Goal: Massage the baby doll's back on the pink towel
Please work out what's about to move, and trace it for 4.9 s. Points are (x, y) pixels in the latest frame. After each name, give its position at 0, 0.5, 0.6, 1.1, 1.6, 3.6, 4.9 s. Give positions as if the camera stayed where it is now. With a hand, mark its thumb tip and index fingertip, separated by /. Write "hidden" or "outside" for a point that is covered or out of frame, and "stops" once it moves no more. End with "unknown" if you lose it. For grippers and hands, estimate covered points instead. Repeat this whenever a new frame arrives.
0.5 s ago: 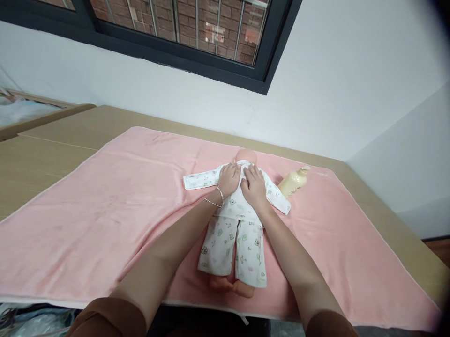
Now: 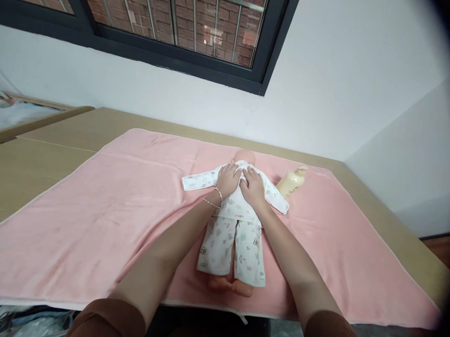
left hand: (239, 169)/(240, 167) (239, 171)/(240, 168) (239, 171)/(240, 169) (282, 169)/(289, 172) (279, 165)/(287, 166) (235, 153)/(234, 142) (232, 172)/(236, 169)
right hand: (243, 180)/(242, 169) (242, 179)/(241, 169) (248, 176)/(245, 165) (295, 170)/(291, 160) (296, 171)/(288, 169) unknown

